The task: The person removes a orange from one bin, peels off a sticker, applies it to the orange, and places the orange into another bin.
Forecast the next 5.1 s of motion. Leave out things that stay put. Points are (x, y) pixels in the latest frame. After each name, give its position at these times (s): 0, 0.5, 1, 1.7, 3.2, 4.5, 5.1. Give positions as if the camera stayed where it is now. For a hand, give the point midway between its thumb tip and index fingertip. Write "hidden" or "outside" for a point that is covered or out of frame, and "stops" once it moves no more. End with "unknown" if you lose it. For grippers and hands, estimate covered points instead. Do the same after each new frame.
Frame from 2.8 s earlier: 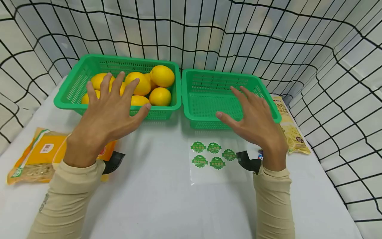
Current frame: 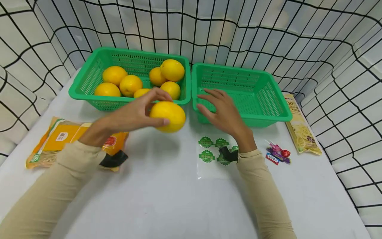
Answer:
orange: (168, 117) (179, 150) (180, 150) (181, 152) (180, 149) (179, 150) (203, 149)
round green sticker: (206, 142) (206, 142) (206, 142) (206, 141) (179, 142) (181, 145) (208, 147)
left hand: (163, 110) (173, 147) (172, 147) (171, 148) (170, 145) (166, 140) (187, 120)
right hand: (190, 102) (200, 128) (200, 142) (202, 138) (178, 145) (172, 148) (196, 149)

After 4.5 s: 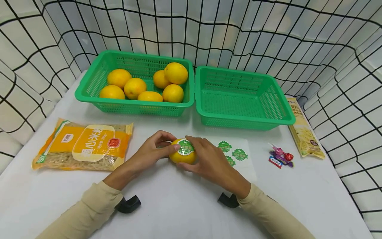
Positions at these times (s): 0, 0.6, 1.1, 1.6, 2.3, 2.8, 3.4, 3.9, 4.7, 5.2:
orange: (183, 152) (207, 151) (231, 133) (222, 94) (211, 91) (212, 90) (210, 90) (211, 92) (212, 98) (212, 98)
round green sticker: (185, 147) (212, 149) (239, 130) (226, 88) (211, 85) (213, 84) (213, 85) (213, 89) (209, 104) (209, 104)
left hand: (170, 142) (191, 122) (195, 115) (195, 117) (194, 117) (194, 117) (194, 117) (194, 119) (165, 109) (163, 88)
right hand: (176, 150) (200, 151) (222, 133) (213, 94) (200, 89) (202, 88) (202, 88) (203, 89) (207, 96) (190, 108)

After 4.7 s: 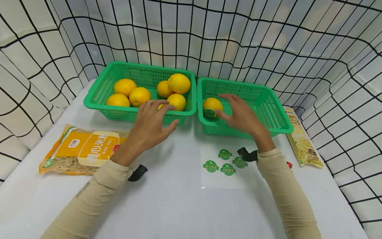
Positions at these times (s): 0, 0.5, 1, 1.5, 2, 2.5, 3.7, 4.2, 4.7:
orange: (179, 84) (179, 84) (181, 84) (178, 83) (178, 103) (184, 158) stops
round green sticker: (225, 155) (225, 155) (225, 155) (225, 155) (225, 155) (225, 155) (226, 155) (213, 150) (187, 155)
left hand: (169, 115) (168, 96) (180, 80) (177, 80) (174, 99) (181, 155) (180, 158) (175, 155) (173, 154)
right hand: (209, 104) (193, 116) (194, 115) (194, 116) (197, 118) (197, 118) (221, 151) (211, 146) (187, 149)

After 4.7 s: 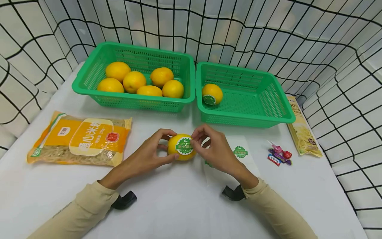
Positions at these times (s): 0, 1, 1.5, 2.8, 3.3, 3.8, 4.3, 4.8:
orange: (182, 147) (181, 145) (181, 145) (181, 146) (182, 147) (182, 146) (184, 148) (226, 140)
round green sticker: (184, 147) (184, 143) (184, 141) (184, 144) (184, 144) (185, 143) (190, 148) (236, 139)
left hand: (170, 145) (171, 143) (173, 139) (172, 143) (170, 144) (170, 144) (171, 135) (195, 117)
right hand: (184, 140) (180, 145) (179, 145) (185, 149) (183, 149) (181, 147) (178, 148) (217, 140)

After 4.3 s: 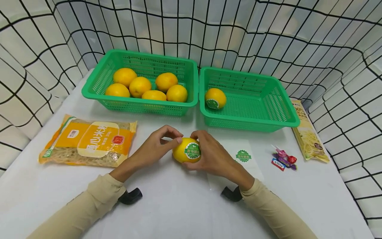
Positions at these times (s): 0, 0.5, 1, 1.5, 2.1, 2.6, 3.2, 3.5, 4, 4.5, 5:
orange: (187, 151) (228, 143) (243, 97) (236, 100) stops
round green sticker: (192, 151) (237, 141) (248, 92) (237, 93) (236, 93) (238, 97) stops
left hand: (174, 137) (197, 120) (199, 118) (197, 119) (197, 119) (196, 119) (189, 128) (170, 114) (154, 80) (163, 71) (168, 80)
right hand: (181, 151) (219, 143) (232, 96) (223, 99) (223, 99) (224, 99) (226, 91) (216, 102) (186, 105) stops

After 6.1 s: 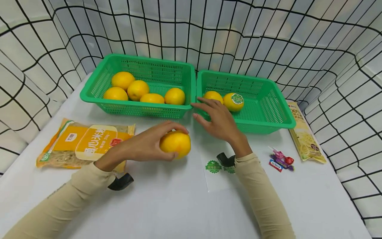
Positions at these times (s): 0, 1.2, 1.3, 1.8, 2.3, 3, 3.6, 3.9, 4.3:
orange: (175, 145) (181, 154) stops
round green sticker: (213, 167) (213, 167) (213, 167) (212, 166) (212, 167) (202, 151) (184, 150) stops
left hand: (175, 143) (174, 152) (174, 152) (173, 153) (173, 154) (171, 150) stops
right hand: (185, 111) (206, 165) (206, 166) (207, 166) (205, 165) (197, 148) (180, 146) stops

